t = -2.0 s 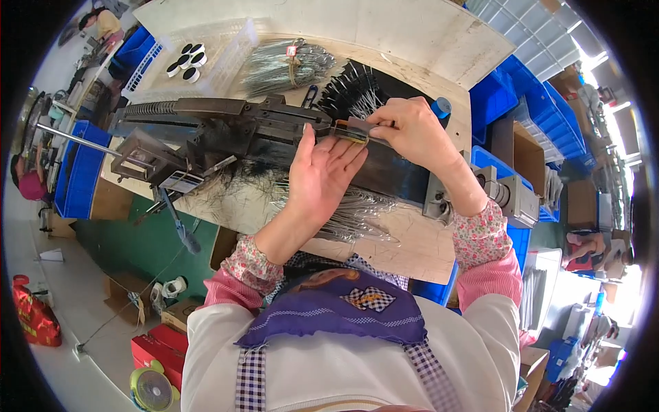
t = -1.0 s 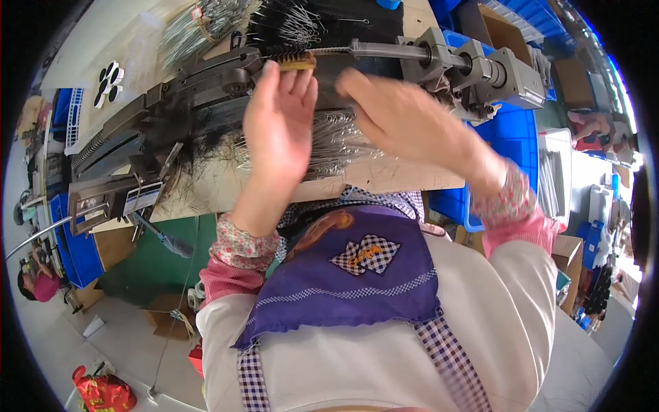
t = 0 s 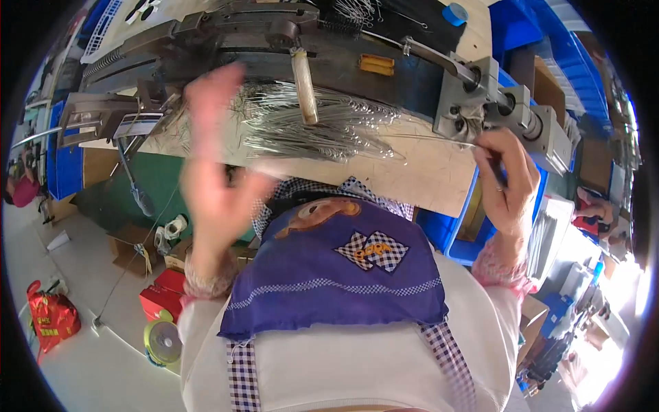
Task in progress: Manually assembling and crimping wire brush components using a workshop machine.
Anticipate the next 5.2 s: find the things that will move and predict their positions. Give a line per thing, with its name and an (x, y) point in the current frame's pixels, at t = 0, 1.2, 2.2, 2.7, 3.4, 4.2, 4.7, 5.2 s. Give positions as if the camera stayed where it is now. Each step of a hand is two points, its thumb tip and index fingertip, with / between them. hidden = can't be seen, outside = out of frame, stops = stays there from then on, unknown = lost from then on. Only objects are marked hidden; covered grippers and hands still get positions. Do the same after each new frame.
bunch of black wire brushes: (350, 12) (350, 12) (317, 34) (313, 52) outside (482, 186) (436, 169) (482, 189)
looped wire brush stem: (432, 139) hidden hidden hidden hidden hidden hidden (379, 47)
left hand: (260, 156)/(212, 94) (286, 155)/(308, 147) (298, 111)/(305, 93) (280, 121)/(281, 91) (287, 115)/(299, 105) (317, 124)/(324, 106) (298, 126)/(309, 117) (365, 57)/(352, 69)
right hand: (476, 152)/(482, 140) (340, 83)/(346, 67) (320, 48)/outside (314, 52)/(295, 6) outside (477, 193)/(491, 186) (432, 178)/(453, 171) (549, 194)/(551, 190)

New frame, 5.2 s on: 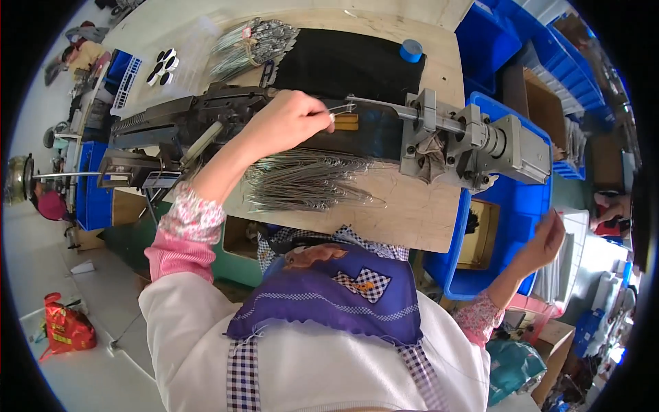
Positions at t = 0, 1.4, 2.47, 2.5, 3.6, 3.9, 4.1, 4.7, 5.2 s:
yellow bristle holder: (346, 123) (346, 123) (346, 123) (346, 123) (339, 125) (348, 122) (349, 115) (351, 82) (297, 92)
tape-wrapped clamp lever: (202, 144) (268, 139) (261, 143) stops
looped wire brush stem: (338, 108) hidden (307, 97) stops
left hand: (330, 118)/(324, 130) (275, 136)/(288, 136) (194, 201)/(177, 191) (192, 194)/(188, 186) (190, 167)/(199, 171) (258, 115)/(269, 140) (347, 106)/(350, 128) (303, 97)/(313, 107) (301, 96)/(313, 107)
right hand: (541, 211)/(543, 206) (293, 94)/(286, 91) (391, 176)/(365, 144) (401, 166)/(375, 136) (348, 142)/(347, 126) (355, 119)/(362, 116) (360, 129)/(364, 128) (376, 94)/(361, 79) (316, 86)/(308, 86)

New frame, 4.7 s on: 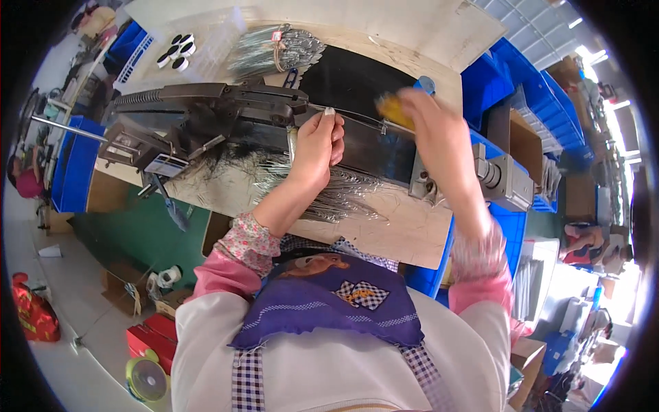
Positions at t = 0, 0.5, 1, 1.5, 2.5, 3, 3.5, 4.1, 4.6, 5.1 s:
yellow bristle holder: (392, 109) (334, 105) (338, 111) (340, 111) (347, 113) (331, 111) (335, 106) (334, 112) (329, 108) (334, 111)
flat metal comb plate: hidden hidden hidden hidden (360, 103) (344, 109) (332, 116) (355, 106) (341, 102) (350, 102)
left hand: (333, 111)/(342, 123) (334, 111)/(344, 123) (308, 100)/(356, 107) (302, 101)/(355, 115) (299, 106)/(357, 109) (289, 103)/(338, 114) (292, 103)/(343, 108) (292, 103)/(344, 108) (290, 106)/(337, 108) (312, 101)/(340, 107)
right hand: (407, 123)/(398, 107) (348, 104)/(338, 102) (358, 108)/(353, 96) (359, 169)/(358, 158) (388, 115)/(375, 103) (382, 119)/(366, 110) (373, 120)/(355, 111) (385, 108)/(375, 98) (362, 130)/(355, 97) (371, 140)/(364, 107)

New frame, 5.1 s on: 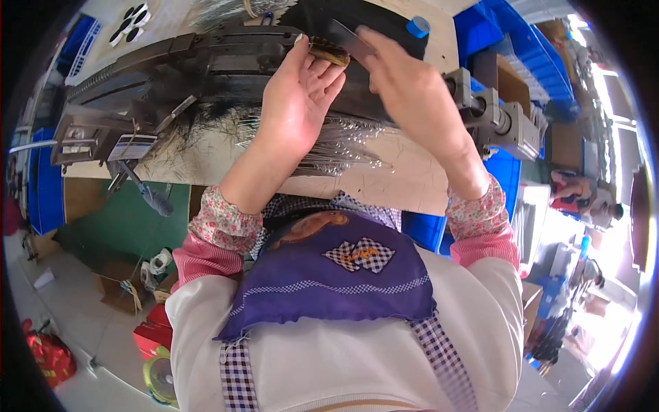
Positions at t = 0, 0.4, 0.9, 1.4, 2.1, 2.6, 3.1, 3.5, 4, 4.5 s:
yellow bristle holder: (329, 53) (373, 98) (373, 98) (373, 98) (373, 98) (373, 98) (373, 98) (373, 98) (366, 100) (365, 124)
flat metal comb plate: (350, 41) (406, 182) (456, 185) (457, 99) (357, 47) (377, 52) (321, 40) (307, 50) (362, 116) hidden
tape-wrapped clamp lever: (303, 106) (303, 106) (303, 106) (303, 106) (303, 106) (303, 106) (257, 94) (210, 84) (291, 102) (291, 102)
blue-handled cutter lever: (157, 201) (157, 201) (110, 233) (144, 213) stops
looped wire brush stem: (355, 58) (355, 58) (355, 58) (355, 58) (334, 35) (331, 21) stops
looped wire brush stem: hidden hidden (417, 169) (372, 163) (228, 155) hidden hidden hidden (353, 59) (353, 59)
left hand: (301, 42)/(334, 48) (335, 126)/(349, 107) (121, 228)/(95, 231) (324, 155)/(324, 154) (227, 155)/(240, 172) (360, 71)/(353, 70) (274, 73)/(277, 68) (212, 57)/(240, 69) (170, 130)/(191, 140) (165, 162)/(163, 158)
right hand: (378, 84)/(368, 47) (385, 194)/(387, 179) (442, 178)/(445, 174) (428, 96)/(420, 88) (372, 58)/(372, 52) (376, 63)/(380, 50) (328, 45)/(325, 35) (311, 53)/(310, 44) (363, 108)/(366, 95) (366, 107)/(378, 106)

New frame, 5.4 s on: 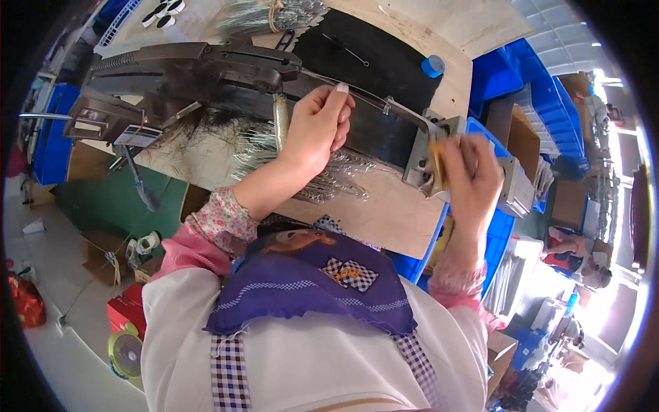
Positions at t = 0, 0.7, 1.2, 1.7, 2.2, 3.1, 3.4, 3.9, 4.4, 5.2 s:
yellow bristle holder: (438, 163) (342, 84) (328, 86) (326, 85) (327, 79) (345, 136) stops
flat metal comb plate: hidden (361, 53) (340, 70) (334, 76) (352, 54) (367, 204) (379, 206) (422, 215) (357, 111) (359, 102)
blue-handled cutter lever: (148, 197) (148, 197) (148, 197) (148, 197) (148, 197) (148, 197) (106, 216) (144, 200) stops
looped wire brush stem: (355, 91) (355, 91) (355, 91) (355, 91) (355, 91) (355, 91) (355, 91) (355, 91) (333, 93) (349, 38)
looped wire brush stem: hidden hidden hidden hidden hidden hidden (361, 193) (364, 204) (267, 78) hidden
left hand: (345, 87)/(351, 105) (326, 81)/(357, 93) (278, 76)/(340, 80) (279, 70)/(338, 76) (263, 71)/(325, 74) (210, 185)/(188, 150) (118, 212)/(93, 208) (329, 230)/(327, 190) (271, 107)/(292, 122) (331, 94)/(329, 93)
right hand: (445, 137)/(445, 137) (351, 75)/(340, 68) (358, 87)/(348, 68) (356, 82)/(351, 76) (364, 68)/(364, 51) (369, 206)/(370, 200) (379, 210)/(381, 203) (392, 191)/(395, 178) (372, 110)/(362, 93) (359, 103)/(360, 93)

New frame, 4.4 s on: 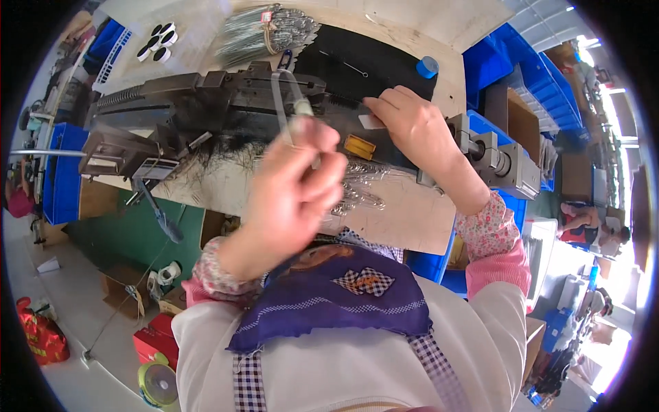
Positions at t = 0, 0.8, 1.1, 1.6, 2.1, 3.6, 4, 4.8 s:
yellow bristle holder: (359, 146) (359, 146) (359, 146) (359, 146) (373, 140) (371, 75) (340, 90) (330, 92)
flat metal comb plate: (372, 122) (373, 112) (329, 83) (326, 87) hidden (384, 60) (371, 74) (341, 92)
tape-wrapped clamp lever: (304, 111) (304, 111) (304, 111) (298, 141) (302, 145) (302, 145) (302, 145) hidden
looped wire brush stem: (347, 106) (353, 51) stops
looped wire brush stem: (283, 98) hidden hidden hidden (372, 97) (372, 97) hidden hidden
left hand: (297, 125)/(320, 138) (346, 107)/(344, 107) (275, 129)/(292, 132) (322, 148)/(311, 139) (195, 144)/(208, 145) (360, 97)/(368, 109) (345, 97)/(356, 109) (295, 92)/(352, 92)
right hand: (385, 119)/(374, 104) (373, 114)/(373, 104) (323, 92)/(321, 82) (321, 97)/(324, 87) (375, 133)/(385, 130) (384, 69)/(373, 58) (357, 94)/(347, 86) (365, 103)/(353, 85)

